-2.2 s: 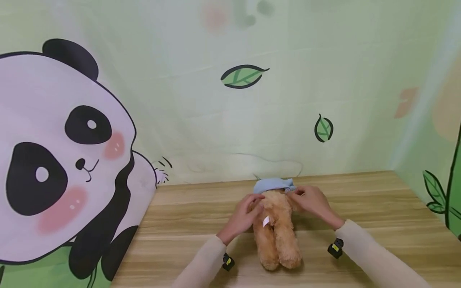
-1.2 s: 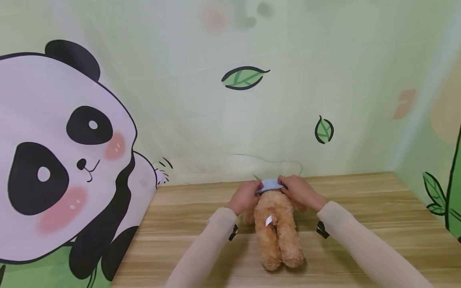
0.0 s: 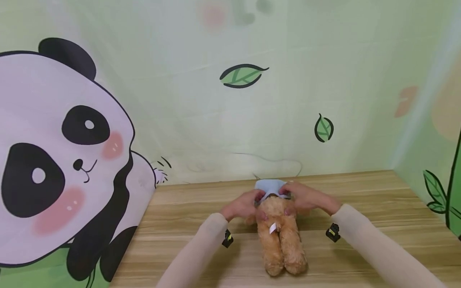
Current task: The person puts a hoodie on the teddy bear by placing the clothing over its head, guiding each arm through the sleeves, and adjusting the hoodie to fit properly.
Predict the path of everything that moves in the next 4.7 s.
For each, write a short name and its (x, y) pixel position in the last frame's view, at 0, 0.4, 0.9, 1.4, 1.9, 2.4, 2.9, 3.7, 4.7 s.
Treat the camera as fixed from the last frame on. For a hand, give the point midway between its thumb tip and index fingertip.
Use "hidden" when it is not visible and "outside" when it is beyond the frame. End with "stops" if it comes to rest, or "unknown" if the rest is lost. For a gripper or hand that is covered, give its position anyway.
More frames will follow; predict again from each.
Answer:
light blue hoodie: (272, 188) (273, 192) (274, 194) (275, 193) (274, 194) (276, 196) stops
left hand: (262, 201) (262, 208) (263, 209) (264, 204) (264, 206) (265, 210) (265, 209) (265, 212) (261, 211)
right hand: (276, 198) (279, 206) (279, 208) (277, 204) (277, 206) (280, 210) (275, 209) (278, 210) (280, 212)

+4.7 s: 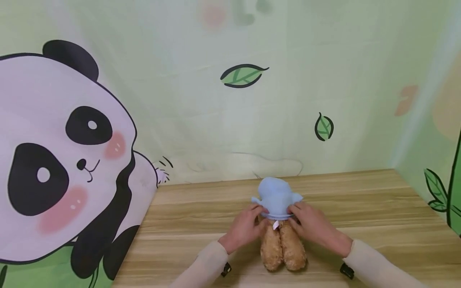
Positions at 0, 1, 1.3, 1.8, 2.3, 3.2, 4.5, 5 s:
left hand: (262, 210) (262, 183) (263, 184) stops
right hand: (281, 211) (272, 180) (271, 181) (271, 182) stops

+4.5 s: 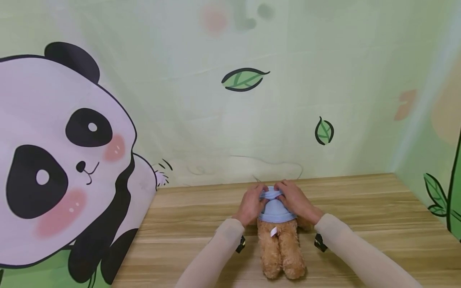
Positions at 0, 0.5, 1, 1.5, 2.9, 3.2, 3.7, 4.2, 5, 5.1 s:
left hand: (263, 190) (263, 190) (262, 190) (262, 192) (265, 195) (265, 200) (261, 202) (266, 217) (262, 220) (261, 222)
right hand: (270, 189) (270, 188) (269, 189) (269, 190) (275, 197) (275, 201) (283, 201) (283, 218) (282, 224) (283, 227)

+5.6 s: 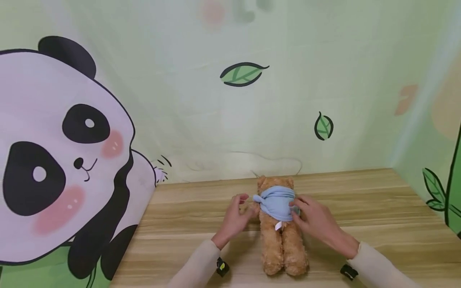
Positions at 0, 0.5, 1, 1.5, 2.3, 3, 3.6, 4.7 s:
brown teddy bear: (279, 224) (279, 221) (280, 220) (277, 210) (274, 216) stops
light blue hoodie: (278, 203) (277, 201) (276, 198) (283, 188) (269, 196) (272, 196) (274, 197) (276, 199)
left hand: (249, 198) (258, 201) (262, 199) (260, 196) (263, 201) (263, 202) (270, 203) (270, 204)
right hand: (282, 205) (272, 203) (268, 202) (276, 190) (274, 199) (281, 199) (279, 200) (282, 204)

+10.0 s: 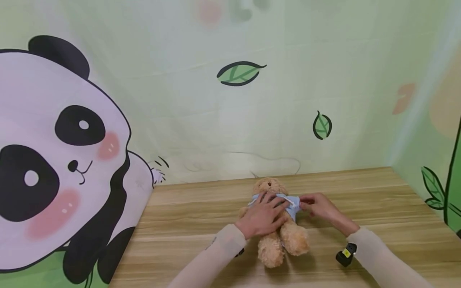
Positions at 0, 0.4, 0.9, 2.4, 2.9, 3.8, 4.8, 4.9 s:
light blue hoodie: (285, 203) (286, 204) (285, 204) (283, 204) (278, 202) (269, 201) stops
left hand: (282, 205) (282, 206) (281, 206) (281, 207) (266, 199) (244, 207) (252, 211) (253, 211)
right hand: (289, 197) (292, 199) (292, 197) (295, 195) (277, 200) (271, 203) (268, 205) (268, 204)

